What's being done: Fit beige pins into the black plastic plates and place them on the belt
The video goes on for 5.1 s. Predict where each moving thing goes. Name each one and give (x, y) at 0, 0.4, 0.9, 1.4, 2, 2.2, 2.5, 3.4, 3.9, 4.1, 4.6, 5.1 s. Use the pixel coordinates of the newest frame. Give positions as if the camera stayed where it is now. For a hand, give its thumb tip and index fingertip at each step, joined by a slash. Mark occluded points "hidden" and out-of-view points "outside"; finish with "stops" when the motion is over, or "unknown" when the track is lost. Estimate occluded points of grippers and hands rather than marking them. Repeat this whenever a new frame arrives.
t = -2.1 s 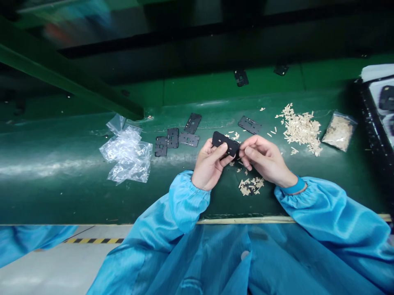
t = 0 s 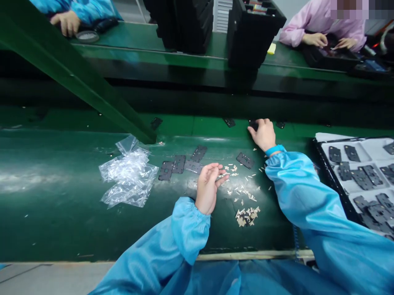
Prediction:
black plastic plate: (254, 125) (236, 148) (224, 177) (232, 182) (237, 187) (237, 188) (239, 192) (224, 175) (226, 176) stops
small beige-backed pin: hidden hidden hidden (245, 192) (245, 193) (244, 196) (249, 189) (234, 182) stops
left hand: (219, 167)/(218, 167) (228, 170)/(227, 166) (228, 170)/(227, 171) (240, 186)/(237, 181) (243, 193)/(240, 185) (243, 197)/(240, 189) (243, 201)/(238, 195) (231, 180)/(226, 171) stops
right hand: (248, 128)/(251, 125) (244, 149)/(242, 155) (242, 213)/(238, 216) (247, 200)/(250, 202) (245, 196)/(247, 197) (248, 196)/(249, 197) (250, 189)/(251, 189) (234, 185)/(237, 187) (234, 186)/(238, 188) (235, 185)/(238, 187) stops

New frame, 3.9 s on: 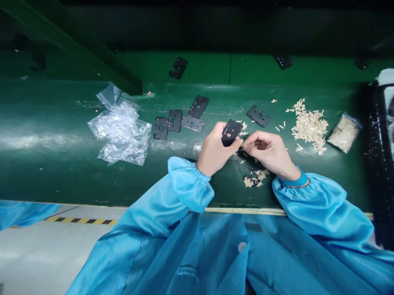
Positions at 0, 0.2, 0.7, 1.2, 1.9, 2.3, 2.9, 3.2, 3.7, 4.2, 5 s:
black plastic plate: (231, 133) (231, 132) (232, 134) (233, 136) (233, 139) (229, 132) (230, 133) (231, 134) (231, 135) (232, 144) (238, 135)
left hand: (238, 141)/(233, 132) (238, 142)/(233, 132) (242, 143)/(235, 129) (241, 141)/(234, 130) (239, 142)/(235, 130) (238, 140)/(235, 131) (239, 141)/(235, 134) (239, 143)/(236, 132) (238, 142)/(235, 130) (245, 154)/(237, 134) (237, 137)/(236, 133)
right hand: (241, 146)/(246, 149) (242, 146)/(246, 148) (243, 143)/(247, 145) (245, 144)/(248, 146) (246, 145)/(248, 146) (248, 142)/(250, 144) (246, 147)/(242, 143) (246, 146)/(242, 146) (260, 132)/(259, 137) (248, 148)/(248, 158) (245, 151)/(250, 152)

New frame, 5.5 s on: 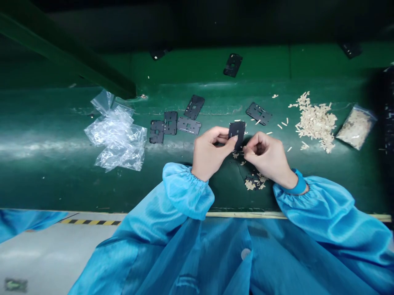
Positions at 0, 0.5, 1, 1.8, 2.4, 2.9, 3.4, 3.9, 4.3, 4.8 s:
left hand: (237, 139)/(234, 136) (236, 139)/(234, 137) (236, 138)/(235, 136) (241, 138)/(234, 137) (237, 133)/(227, 136) (239, 136)/(230, 136) (242, 138)/(235, 138) (235, 131)/(226, 130) (237, 132)/(225, 134) (237, 134)/(224, 138)
right hand: (245, 151)/(251, 153) (245, 150)/(251, 153) (243, 150)/(249, 152) (240, 146)/(249, 151) (250, 140)/(254, 147) (247, 144)/(252, 150) (249, 147)/(251, 150) (258, 130)/(255, 141) (252, 137)/(256, 148) (252, 141)/(258, 148)

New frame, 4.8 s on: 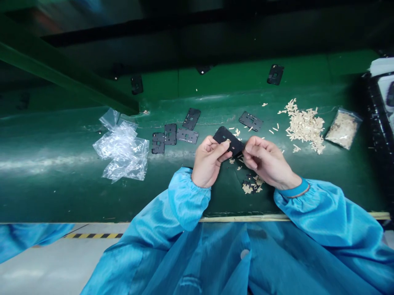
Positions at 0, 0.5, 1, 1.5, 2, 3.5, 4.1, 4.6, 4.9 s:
black plastic plate: (228, 142) (228, 142) (229, 142) (229, 143) (230, 143) (219, 132) (292, 65) stops
black plastic plate: (203, 69) (203, 69) (203, 69) (203, 69) (203, 69) (203, 69) (203, 69) (256, 52) (234, 132)
grey-black plastic plate: (187, 136) (187, 136) (187, 136) (187, 136) (187, 136) (187, 136) (198, 132) (207, 129) (211, 127)
left hand: (230, 142)/(220, 146) (230, 143)/(220, 147) (232, 143)/(222, 147) (232, 143)/(225, 148) (231, 144)/(226, 146) (224, 139)/(221, 135) (206, 78)/(203, 71) (237, 67)/(240, 71) (212, 96)/(215, 96)
right hand: (244, 147)/(250, 154) (244, 149)/(250, 155) (249, 141)/(247, 152) (239, 155)/(243, 153) (242, 151)/(244, 151) (232, 123)/(234, 124) (269, 101)/(267, 100) (271, 115)/(265, 118) (263, 121)/(258, 124)

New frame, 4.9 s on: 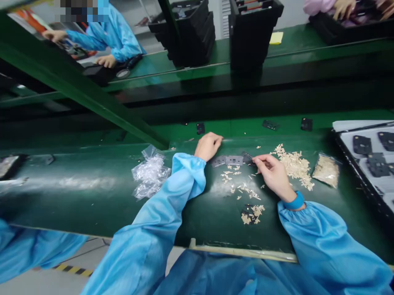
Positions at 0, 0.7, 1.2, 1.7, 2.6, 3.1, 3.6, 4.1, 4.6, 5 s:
black plastic plate: (200, 129) (225, 163) (230, 175) (235, 182) (228, 178) (228, 184) (225, 178) (229, 182) stops
small beige-backed pin: hidden hidden hidden (248, 191) (243, 188) (240, 186) (239, 176) (239, 180) stops
left hand: (220, 140)/(222, 140) (228, 163)/(225, 160) (236, 177)/(232, 174) (246, 190)/(242, 182) (236, 181)/(234, 175) (235, 184)/(235, 178) (233, 179)/(233, 172) (236, 182)/(236, 176) stops
right hand: (255, 160)/(253, 162) (250, 173)/(249, 174) (251, 202)/(251, 207) (248, 188)/(251, 191) (245, 194)/(246, 200) (239, 181)/(241, 183) (240, 180)/(243, 181) (242, 183)/(241, 186) (242, 186)/(243, 189) (242, 188)/(242, 189)

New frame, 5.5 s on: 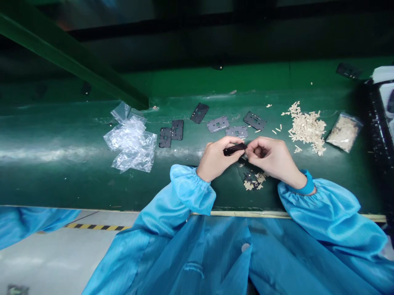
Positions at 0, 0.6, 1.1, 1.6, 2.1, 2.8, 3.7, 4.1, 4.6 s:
black plastic plate: (235, 148) (235, 149) (235, 148) (234, 148) (234, 149) (231, 146) (231, 145) (226, 143) (231, 146)
left hand: (240, 152)/(243, 144) (242, 154)/(244, 146) (244, 155)/(244, 148) (243, 153)/(243, 143) (241, 153)/(242, 144) (240, 152)/(239, 145) (242, 150)/(239, 142) (239, 145)/(235, 136) (246, 159)/(241, 141)
right hand: (248, 154)/(248, 157) (250, 158)/(250, 159) (250, 159)/(249, 159) (252, 157)/(250, 157) (251, 157)/(250, 158) (252, 157)/(251, 156) (248, 150)/(246, 152) (255, 142)/(256, 146) (246, 155)/(248, 165)

